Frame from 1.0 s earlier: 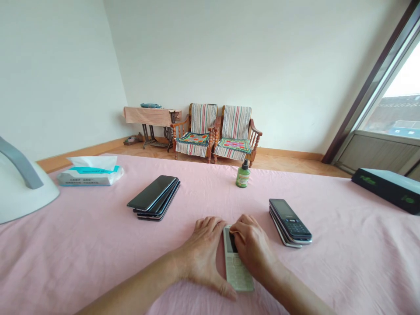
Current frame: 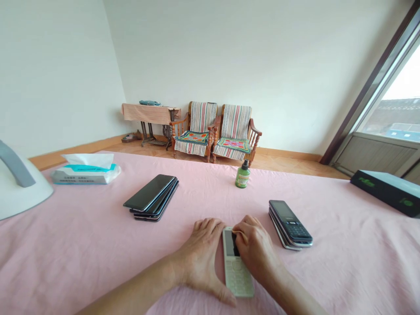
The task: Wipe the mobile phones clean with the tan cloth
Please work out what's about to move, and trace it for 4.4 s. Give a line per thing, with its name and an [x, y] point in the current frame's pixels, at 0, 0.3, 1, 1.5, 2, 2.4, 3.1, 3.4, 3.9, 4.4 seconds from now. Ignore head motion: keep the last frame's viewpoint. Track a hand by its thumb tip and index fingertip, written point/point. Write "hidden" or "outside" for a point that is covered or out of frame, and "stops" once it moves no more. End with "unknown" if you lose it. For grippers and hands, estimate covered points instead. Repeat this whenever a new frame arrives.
tan cloth: [238, 233] [239, 232] [237, 231] [237, 232] [236, 231] [235, 230] [231, 248] [228, 236] [231, 246] [229, 235]
left hand: [235, 311]/[231, 239] [234, 308]/[232, 238] [233, 309]/[232, 238] [234, 308]/[232, 235] [234, 310]/[232, 235] [234, 307]/[229, 230] [235, 303]/[230, 234] stops
right hand: [239, 233]/[230, 238] [240, 233]/[231, 236] [240, 232]/[231, 237] [239, 233]/[231, 237] [239, 230]/[230, 235] [238, 230]/[230, 234] [237, 246]/[222, 250] [233, 237]/[220, 240] [236, 244]/[223, 249] [233, 237]/[223, 243]

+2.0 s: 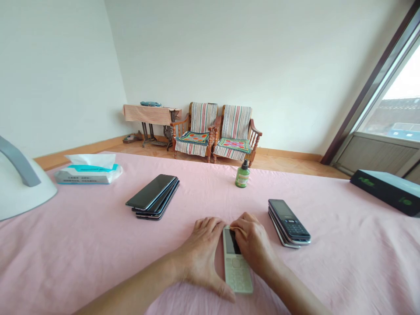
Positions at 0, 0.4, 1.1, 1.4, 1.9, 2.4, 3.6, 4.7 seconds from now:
tan cloth: [236, 229] [235, 228] [231, 246] [228, 235] [231, 244] [229, 233] [228, 228] [240, 226]
left hand: [234, 305]/[232, 233] [234, 302]/[229, 229] [235, 299]/[230, 232] [234, 299]/[230, 232] [234, 301]/[230, 234] [238, 300]/[230, 233] [237, 298]/[229, 230] [239, 299]/[228, 222]
right hand: [239, 229]/[230, 233] [238, 228]/[230, 232] [237, 244]/[222, 248] [233, 235]/[220, 238] [236, 242]/[223, 247] [233, 235]/[223, 241] [235, 229]/[224, 233] [244, 227]/[235, 229]

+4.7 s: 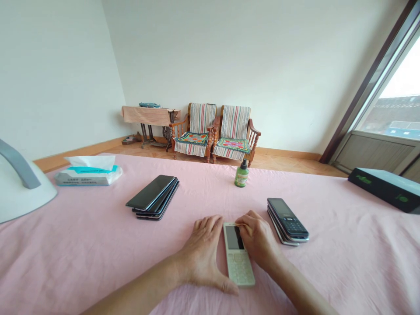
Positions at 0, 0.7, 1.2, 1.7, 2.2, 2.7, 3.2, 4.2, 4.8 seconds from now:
tan cloth: [240, 225] [250, 242] [255, 253] [254, 252] [257, 253] [230, 230] [239, 228] [252, 247] [242, 227]
left hand: [239, 296]/[228, 221] [241, 299]/[235, 226] [240, 297]/[236, 230] [240, 299]/[236, 231] [240, 300]/[235, 228] [240, 292]/[233, 222] [239, 291]/[233, 223] [242, 297]/[233, 230] [241, 296]/[233, 228]
right hand: [244, 226]/[235, 228] [249, 236]/[241, 242] [254, 245]/[244, 251] [253, 244]/[243, 249] [257, 247]/[245, 254] [235, 229]/[227, 235] [241, 230]/[232, 233] [254, 244]/[243, 251] [247, 228]/[238, 231]

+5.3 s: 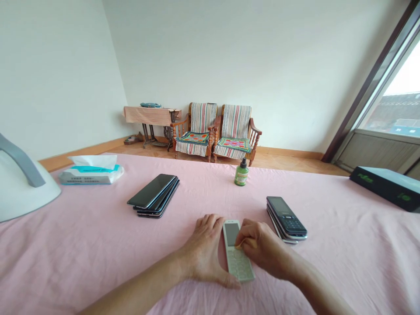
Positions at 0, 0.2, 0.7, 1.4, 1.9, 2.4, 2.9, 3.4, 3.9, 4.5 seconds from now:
tan cloth: [241, 244] [241, 246] [238, 245] [245, 245] [240, 225] [248, 247] [229, 228] [238, 228] [229, 228] [232, 244]
right hand: [249, 244]/[236, 252] [248, 245]/[236, 253] [245, 247]/[232, 254] [250, 245]/[240, 252] [244, 224]/[236, 228] [255, 244]/[243, 252] [235, 228]/[227, 234] [241, 229]/[231, 233] [235, 228]/[226, 233] [240, 239]/[227, 246]

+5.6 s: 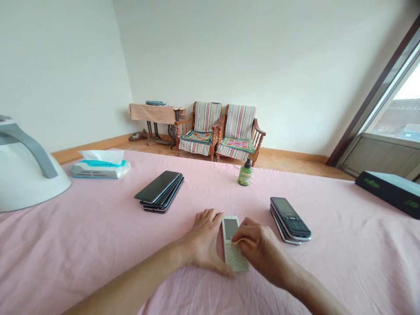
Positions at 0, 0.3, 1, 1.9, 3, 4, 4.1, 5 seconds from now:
white keypad phone: [234, 244] [229, 239] stops
tan cloth: [240, 242] [241, 236] [234, 240] [229, 241] [231, 242] [229, 240] [231, 245] [225, 246]
left hand: [233, 281]/[232, 225] [226, 276]/[225, 214] [226, 271]/[225, 221] [225, 270]/[226, 219] [227, 272]/[225, 223] [226, 271]/[226, 222] [226, 271]/[226, 223] [223, 272]/[226, 220]
right hand: [248, 246]/[232, 249] [244, 237]/[234, 240] [240, 242]/[228, 247] [235, 245]/[222, 248] [238, 243]/[227, 250] [235, 241]/[226, 249] [235, 244]/[226, 252] [229, 245]/[220, 255]

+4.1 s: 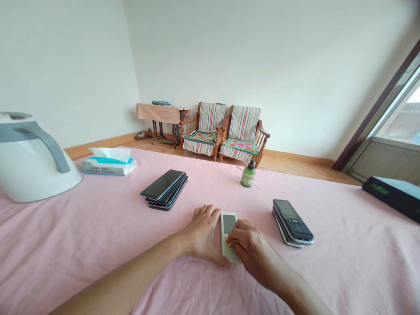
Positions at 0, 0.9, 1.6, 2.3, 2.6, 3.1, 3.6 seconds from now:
tan cloth: [233, 243] [227, 245] [226, 248] [239, 246] [240, 246] [253, 240] [242, 245]
right hand: [237, 243]/[228, 250] [231, 244]/[221, 252] [233, 250]/[222, 259] [245, 250]/[234, 255] [245, 251]/[235, 254] [255, 238]/[245, 240] [245, 244]/[236, 251]

